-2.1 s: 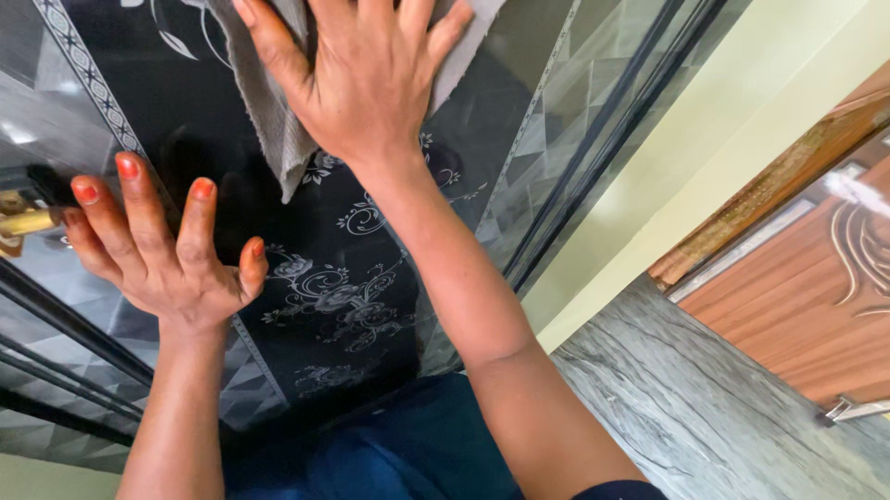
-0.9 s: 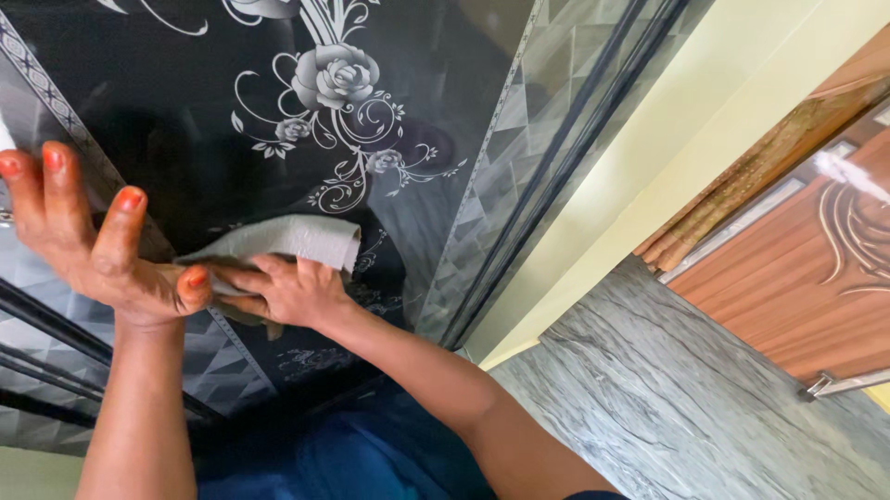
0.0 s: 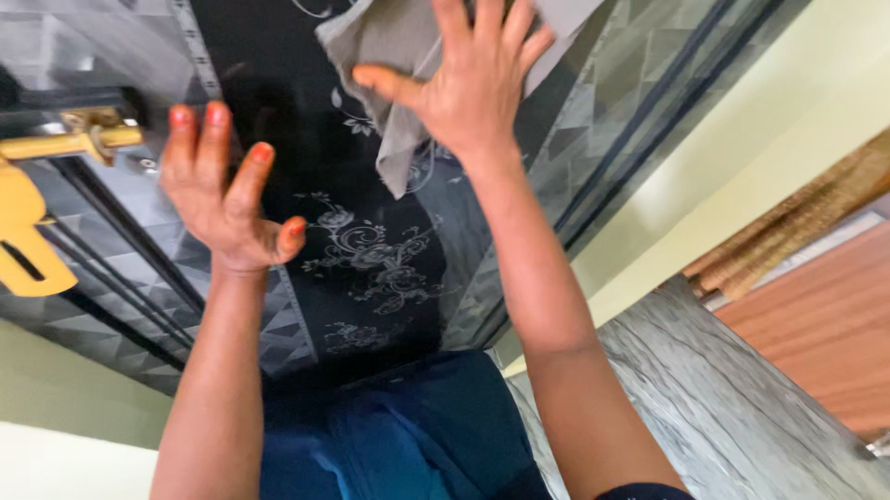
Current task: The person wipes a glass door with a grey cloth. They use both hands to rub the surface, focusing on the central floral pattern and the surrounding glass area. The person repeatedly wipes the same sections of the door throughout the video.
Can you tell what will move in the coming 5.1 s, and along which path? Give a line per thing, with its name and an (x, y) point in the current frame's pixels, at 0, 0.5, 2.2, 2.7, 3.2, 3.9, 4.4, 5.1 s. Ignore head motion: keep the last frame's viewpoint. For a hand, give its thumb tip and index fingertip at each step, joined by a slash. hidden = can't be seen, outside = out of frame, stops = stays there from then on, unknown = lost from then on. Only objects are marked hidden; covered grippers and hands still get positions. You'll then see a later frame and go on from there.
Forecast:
grey cloth: (445, 56) (398, 43) (365, 302) (400, 96) (555, 115) (656, 127) (505, 116) (299, 249)
left hand: (300, 219)/(261, 144) (291, 226)/(248, 153) (305, 224)/(287, 171) (314, 218)/(297, 169) (309, 214)/(294, 176) (315, 193)/(297, 156) (305, 214)/(293, 177) (329, 266)/(255, 233)
right hand: (359, 81)/outside (301, 95)/outside (356, 309)/(335, 292) (328, 151)/(355, 48) unknown

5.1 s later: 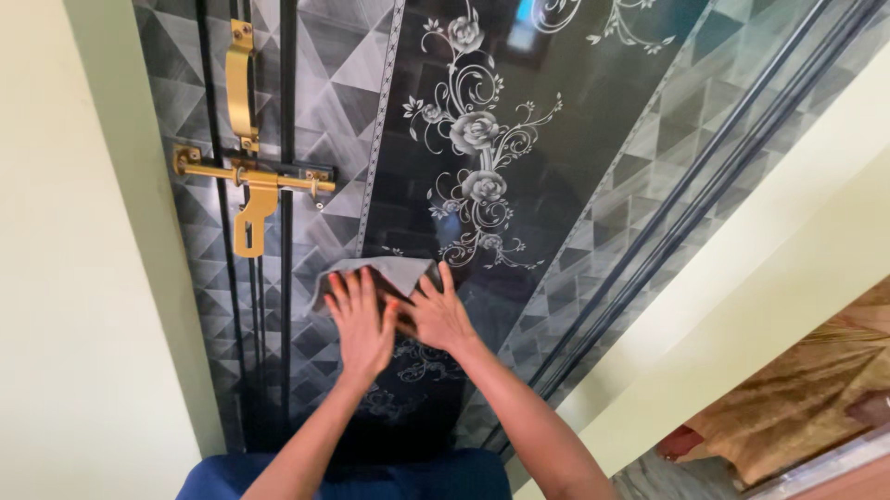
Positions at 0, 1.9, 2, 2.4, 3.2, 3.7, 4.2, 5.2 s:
grey cloth: (378, 283) (287, 277) (340, 262) (408, 138) (513, 241) (480, 226) (559, 96) (510, 281)
left hand: (395, 297)/(357, 263) (324, 275)/(279, 260) (368, 266)/(339, 250) (458, 140)/(423, 99) (527, 273)/(549, 240) (405, 267)/(408, 224) (393, 260)/(388, 215) unknown

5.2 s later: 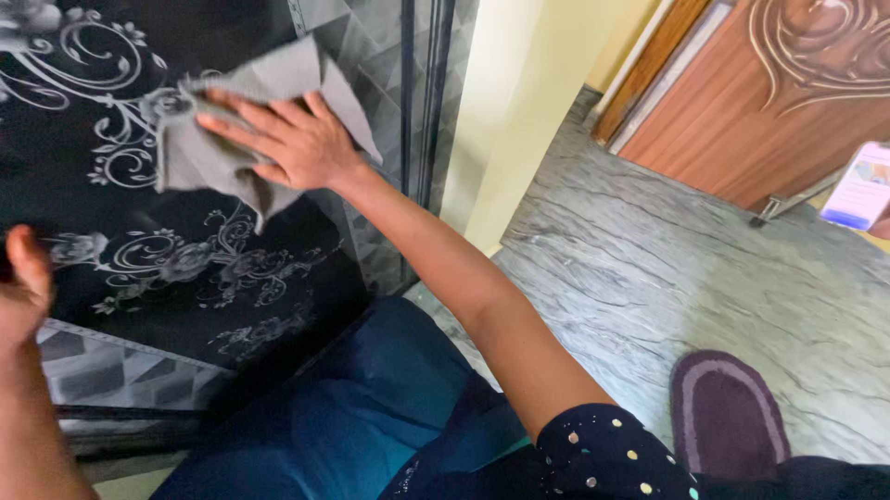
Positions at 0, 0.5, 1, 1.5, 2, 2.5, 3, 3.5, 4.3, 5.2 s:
grey cloth: (261, 131) (301, 35) outside (144, 233) outside (403, 150) (183, 386) (260, 214) (224, 363) (316, 197)

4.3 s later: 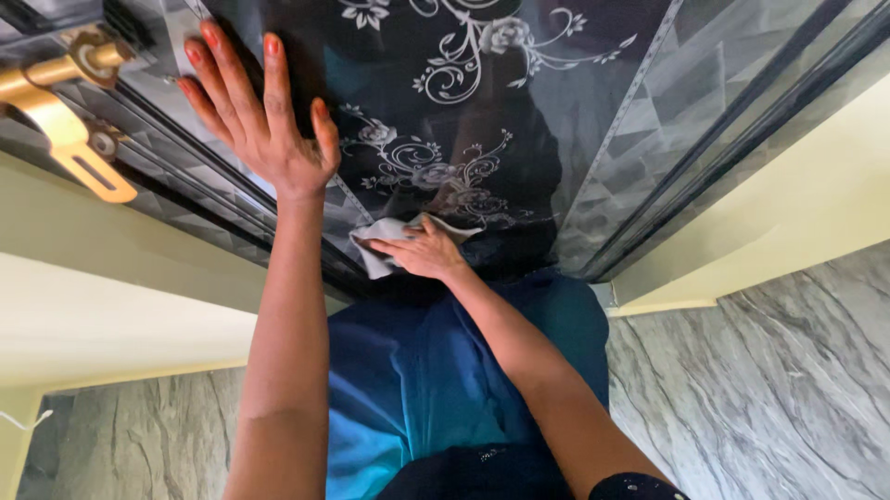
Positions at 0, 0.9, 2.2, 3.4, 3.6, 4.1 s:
grey cloth: (406, 242) (561, 147) (729, 157) (409, 205) (402, 182) outside
left hand: (312, 93)/(267, 37) (316, 88)/(275, 31) (326, 86)/(272, 35) (430, 260)/(395, 225) (446, 189)/(414, 143) outside
right hand: (393, 254)/(363, 239) (538, 143)/(565, 126) (729, 160)/(790, 155) (395, 228)/(376, 202) (439, 209)/(439, 178) (496, 171)/(535, 127)

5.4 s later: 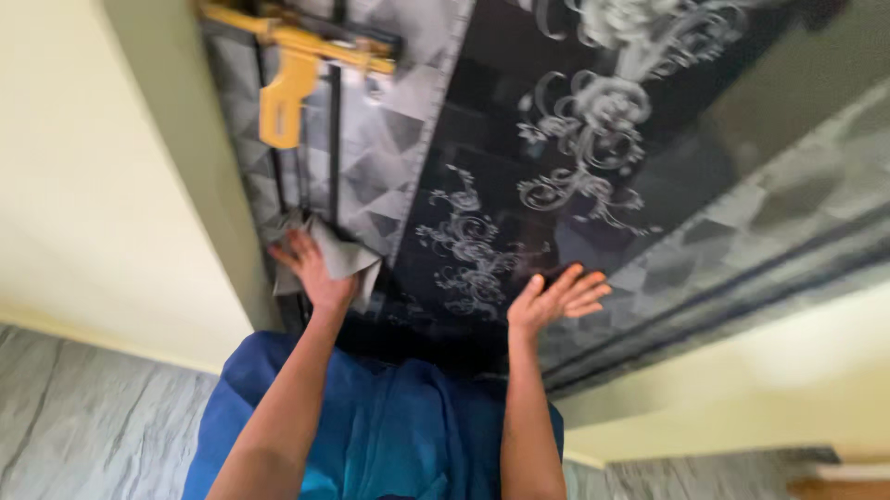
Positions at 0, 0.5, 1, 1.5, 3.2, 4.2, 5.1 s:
grey cloth: (323, 261) (371, 247) (475, 224) (435, 206) hidden (659, 180) (802, 225)
left hand: (351, 252)/(313, 225) (406, 255)/(359, 220) (498, 240)/(483, 178) (467, 212)/(483, 190) (448, 178)/(444, 122) (453, 190)/(445, 126) (444, 183)/(437, 128)
right hand: (536, 275)/(581, 263) outside outside outside/(865, 495) unknown

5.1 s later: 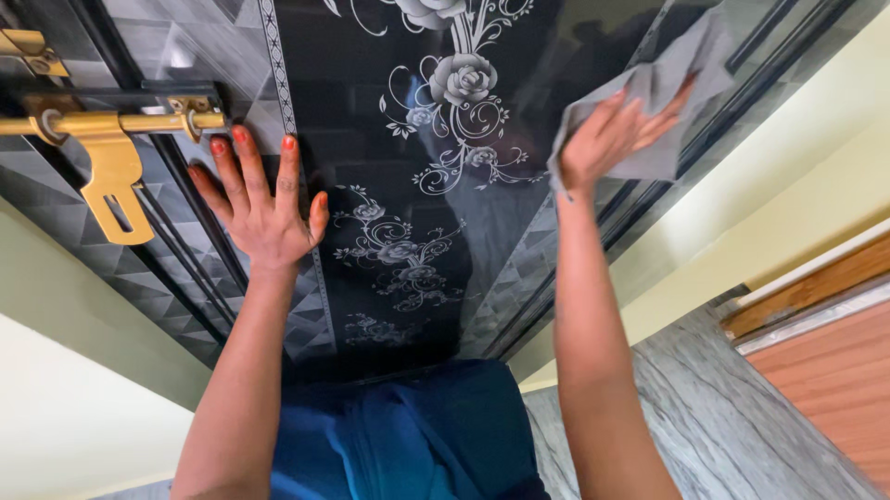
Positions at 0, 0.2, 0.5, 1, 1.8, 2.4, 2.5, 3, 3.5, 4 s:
grey cloth: (645, 108) (437, 188) (435, 264) (511, 139) (458, 245) (371, 306) (355, 313) (490, 233) (524, 237) (406, 259)
left hand: (321, 188)/(289, 137) (319, 192)/(288, 135) (318, 199)/(289, 138) (328, 204)/(291, 139) (317, 204)/(294, 185) (336, 226)/(312, 201) (340, 231)/(317, 205) (360, 241)/(325, 207) (364, 248)/(326, 204) (357, 253)/(319, 207)
right hand: (616, 88)/(677, 71) (393, 197)/(408, 151) (431, 270)/(419, 264) (435, 172)/(475, 106) (436, 257)/(457, 223) (340, 317)/(346, 308) (323, 333)/(325, 324) (470, 238)/(496, 207) (477, 241)/(522, 223) (376, 281)/(387, 250)

